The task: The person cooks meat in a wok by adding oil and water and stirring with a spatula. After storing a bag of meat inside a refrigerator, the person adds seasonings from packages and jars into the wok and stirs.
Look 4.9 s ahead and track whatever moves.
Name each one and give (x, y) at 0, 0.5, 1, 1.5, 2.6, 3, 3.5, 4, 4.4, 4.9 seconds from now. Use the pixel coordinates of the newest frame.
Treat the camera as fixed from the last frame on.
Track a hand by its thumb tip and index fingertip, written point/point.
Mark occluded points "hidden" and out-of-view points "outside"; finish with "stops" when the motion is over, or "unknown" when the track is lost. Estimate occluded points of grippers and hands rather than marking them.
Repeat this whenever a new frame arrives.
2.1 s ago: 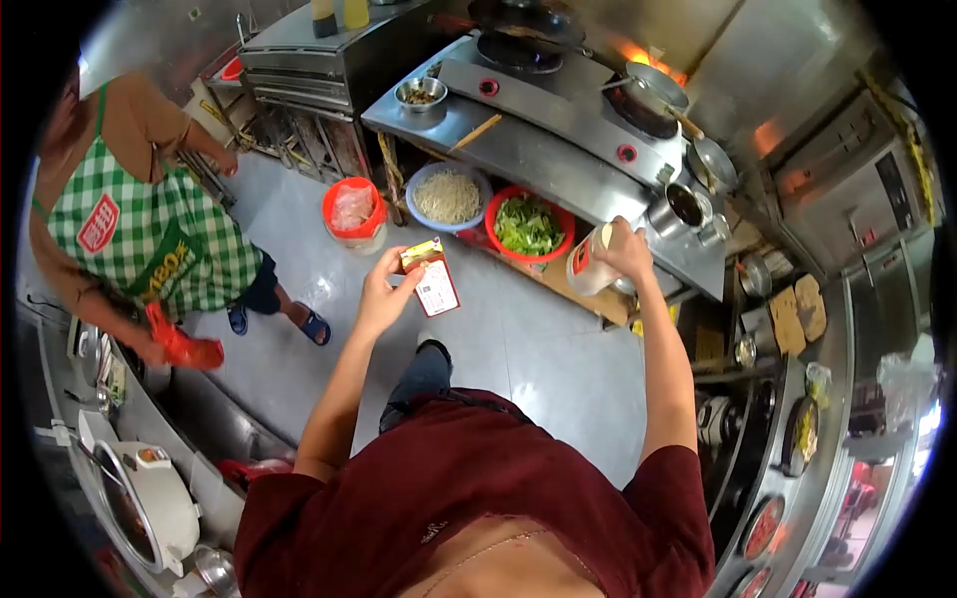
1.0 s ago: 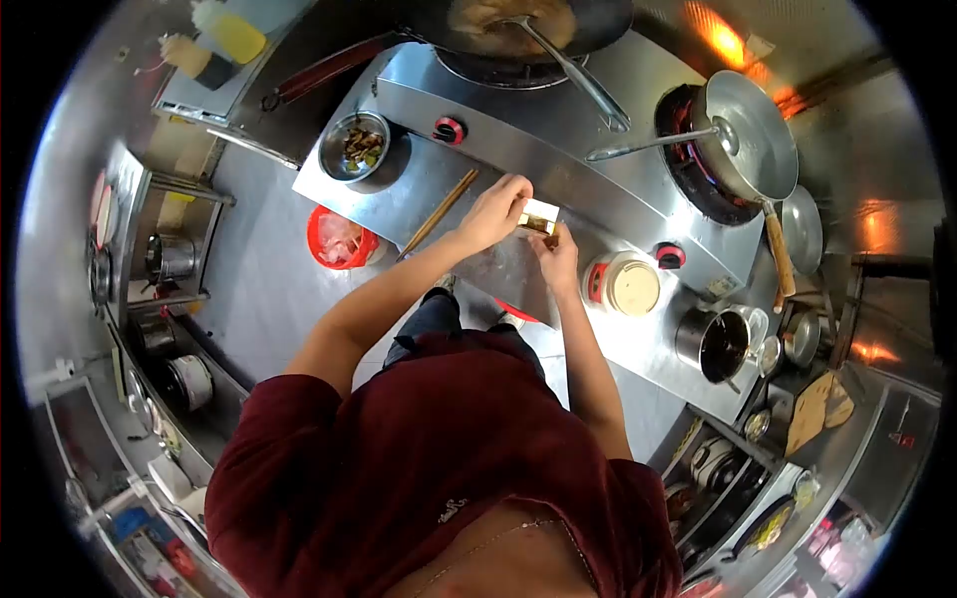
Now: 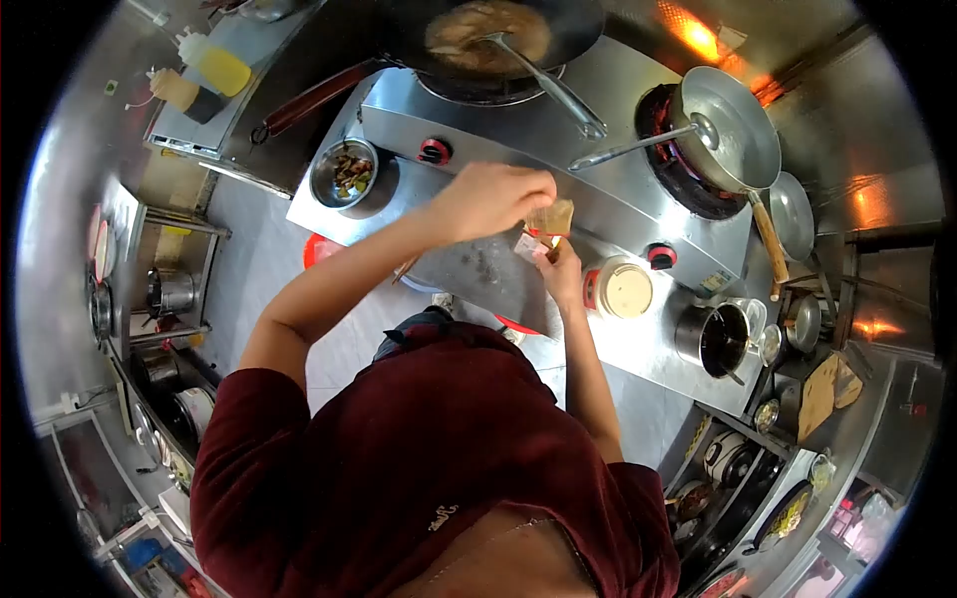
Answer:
small red and white seasoning box: (535, 245) (515, 244) (515, 244) (515, 244) (515, 244) (515, 244) (515, 244) (533, 237) (530, 243) (515, 278)
clear seasoning packet with red print: (550, 218) (588, 165) outside outside outside outside (435, 64) (498, 196) (526, 213) (516, 256)
left hand: (545, 203)/(541, 196) (578, 95)/(587, 90) (300, 13)/outside (262, 93)/(274, 81) (267, 119)/(279, 111) (276, 126)/(287, 117) (376, 130)/(388, 120) (492, 201)/(489, 201) (521, 212)/(513, 208) (514, 264)/(506, 256)
right hand: (541, 252)/(550, 237) (635, 157)/(561, 144) outside outside outside outside (479, 80)/(457, 81) (507, 248)/(558, 232) (515, 262)/(554, 236) (501, 290)/(535, 263)

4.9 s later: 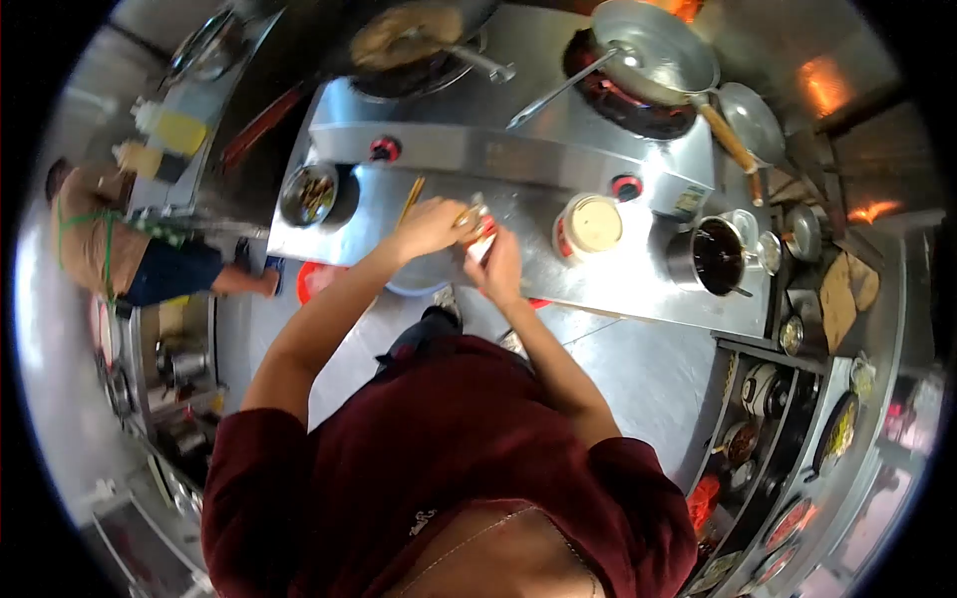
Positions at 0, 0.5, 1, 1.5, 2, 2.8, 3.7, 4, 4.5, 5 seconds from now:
small red and white seasoning box: (481, 241) (466, 253) (484, 214) (499, 214) stops
white plastic jar with red label: (585, 229) (585, 229) (585, 229) (588, 248) (571, 230) (547, 213) stops
cream jar lid: (595, 223) (595, 223) (595, 223) (601, 230) (583, 211) (487, 225) (494, 227) (487, 228) (478, 220) (381, 215)
small seasoning spoon: hidden hidden hidden hidden hidden hidden (559, 207) (578, 202) (581, 139) outside
left hand: (472, 223)/(465, 220) (466, 247)/(459, 239) (480, 231)/(486, 223) (597, 262)/(632, 229) (591, 243)/(594, 190) (479, 199)/(505, 222) (488, 209)/(510, 226) (480, 207)/(506, 228) (461, 200)/(491, 215) (353, 201)/(388, 204)
right hand: (471, 257)/(495, 220) (464, 268)/(478, 229) (465, 235)/(498, 203) (566, 280)/(606, 263) (549, 239)/(605, 214) (559, 181)/(567, 174) (572, 199)/(571, 202) (610, 196)/(607, 201) (621, 135)/(617, 135) outside

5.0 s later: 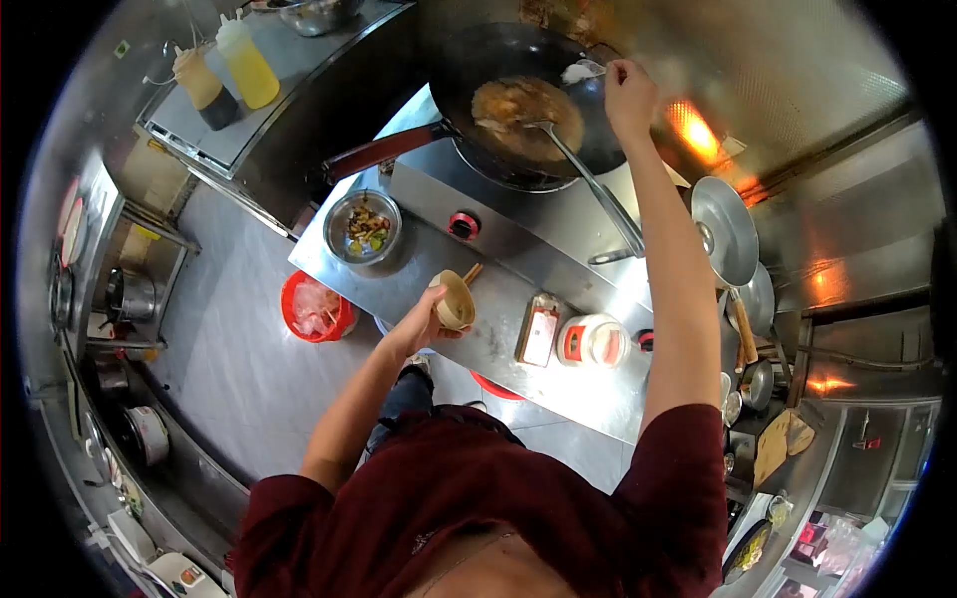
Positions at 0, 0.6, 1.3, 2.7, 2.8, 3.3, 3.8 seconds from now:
cream jar lid: (453, 300) (480, 296) (615, 339) hidden hidden (600, 336) (600, 336)
small seasoning spoon: (585, 70) (714, 175) hidden hidden hidden hidden hidden
long metal spatula: (589, 179) (589, 179) (589, 179) (589, 179) (593, 173) (591, 129) (587, 112)
left hand: (443, 284)/(466, 294) (473, 278)/(495, 293) (612, 374)/(627, 318) (690, 430)/(706, 408) (689, 412)/(699, 393) (358, 262)/(364, 265) (391, 254)/(398, 261)
right hand: (617, 63)/(618, 64) (740, 197)/(731, 197) (622, 360)/(623, 352) (595, 223)/(599, 203) (612, 219)/(614, 196) (603, 172)/(610, 149) (603, 156)/(607, 136)

